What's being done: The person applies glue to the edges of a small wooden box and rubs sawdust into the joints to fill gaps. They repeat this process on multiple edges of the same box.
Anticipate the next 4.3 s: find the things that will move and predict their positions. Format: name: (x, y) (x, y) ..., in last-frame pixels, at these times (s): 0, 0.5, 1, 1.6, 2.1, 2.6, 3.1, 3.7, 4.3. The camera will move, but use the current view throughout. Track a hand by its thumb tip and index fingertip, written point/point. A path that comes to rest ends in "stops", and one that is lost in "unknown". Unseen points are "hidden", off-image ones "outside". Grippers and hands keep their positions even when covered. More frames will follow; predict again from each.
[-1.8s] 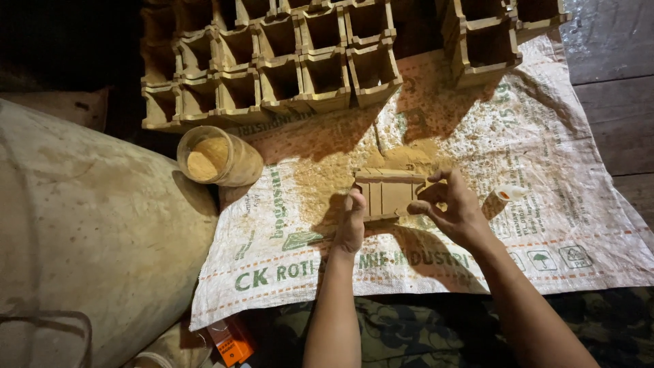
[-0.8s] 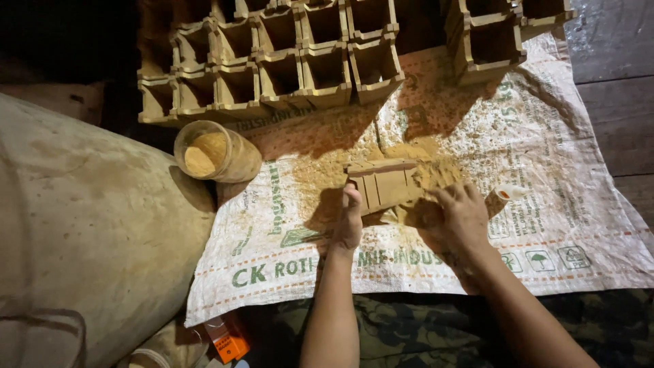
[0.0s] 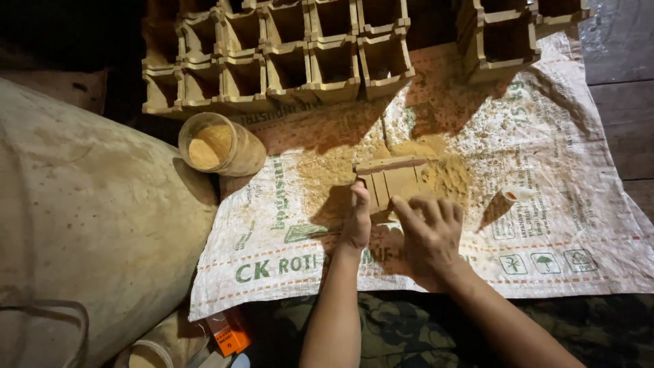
small wooden box: (391, 184) (391, 186) (390, 186) (397, 191) (400, 192) (401, 193) (393, 186) stops
left hand: (366, 194)/(361, 176) (361, 191)/(359, 178) (362, 192)/(359, 174) (358, 190)/(368, 178) (362, 190)/(369, 180) (366, 186)/(372, 172) (351, 188)/(362, 178) stops
right hand: (394, 212)/(395, 203) (391, 220)/(383, 201) (405, 220)/(395, 208) (423, 205)/(448, 166) (415, 202)/(443, 162) (404, 201)/(438, 169) (438, 198)/(439, 187) (441, 194)/(442, 198) (397, 204)/(412, 170)

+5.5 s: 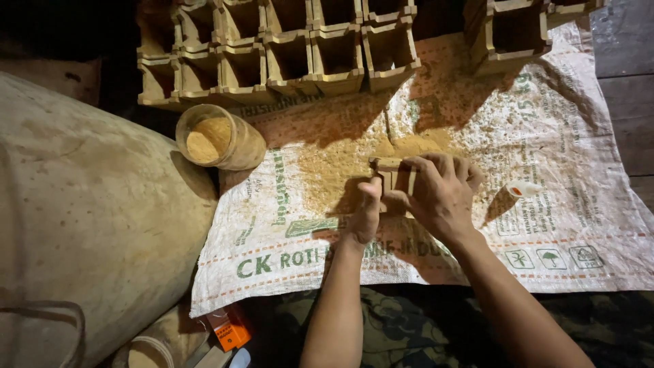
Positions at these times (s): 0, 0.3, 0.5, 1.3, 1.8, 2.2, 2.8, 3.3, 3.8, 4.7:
left hand: (362, 185)/(377, 168) (363, 177)/(389, 157) (346, 177)/(369, 154) (366, 178)/(379, 165) (374, 179)/(392, 164) (368, 175)/(391, 158) (371, 173)/(388, 155) (358, 178)/(375, 164) (344, 189)/(368, 187) (356, 185)/(378, 179)
right hand: (398, 194)/(409, 160) (425, 178)/(438, 165) (446, 199)/(448, 193) (390, 209)/(396, 208) (390, 206)/(400, 193) (394, 197)/(401, 189) (400, 197)/(404, 189) (424, 179)/(429, 170) (451, 184)/(451, 174) (404, 188)/(447, 155)

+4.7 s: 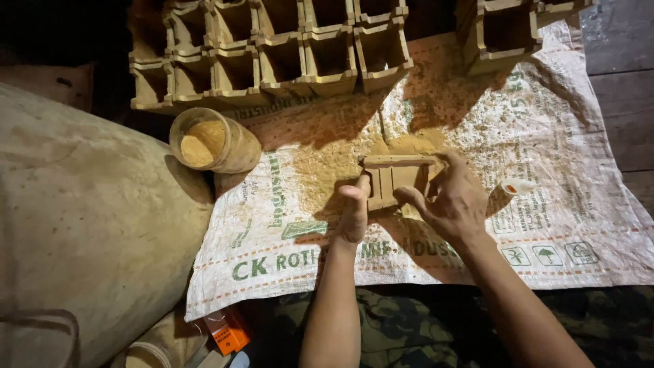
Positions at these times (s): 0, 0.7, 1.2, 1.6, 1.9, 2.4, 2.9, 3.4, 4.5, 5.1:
right hand: (399, 187)/(441, 154) (380, 204)/(399, 159) (445, 200)/(449, 196) (446, 193)/(449, 188) (433, 199)/(431, 192) (438, 196)/(440, 187) (437, 201)/(440, 179) (446, 182)/(447, 173) (420, 199)/(436, 176) (410, 205)/(442, 168)

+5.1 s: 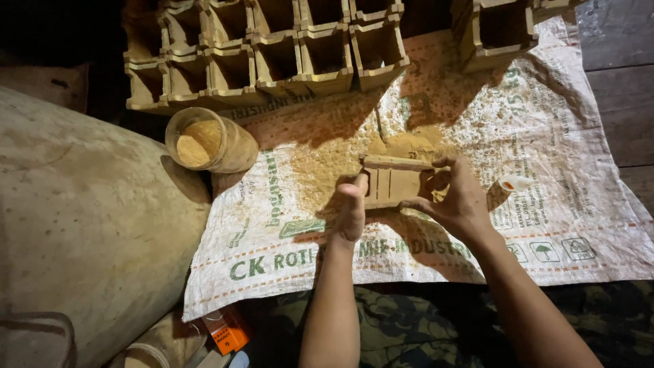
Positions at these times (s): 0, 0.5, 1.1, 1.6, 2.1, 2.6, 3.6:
right hand: (406, 204)/(438, 166) (406, 190)/(434, 164) (443, 193)/(449, 193) (451, 180)/(456, 183) (398, 189)/(411, 185) (440, 174)/(446, 175) (385, 199)/(398, 200)

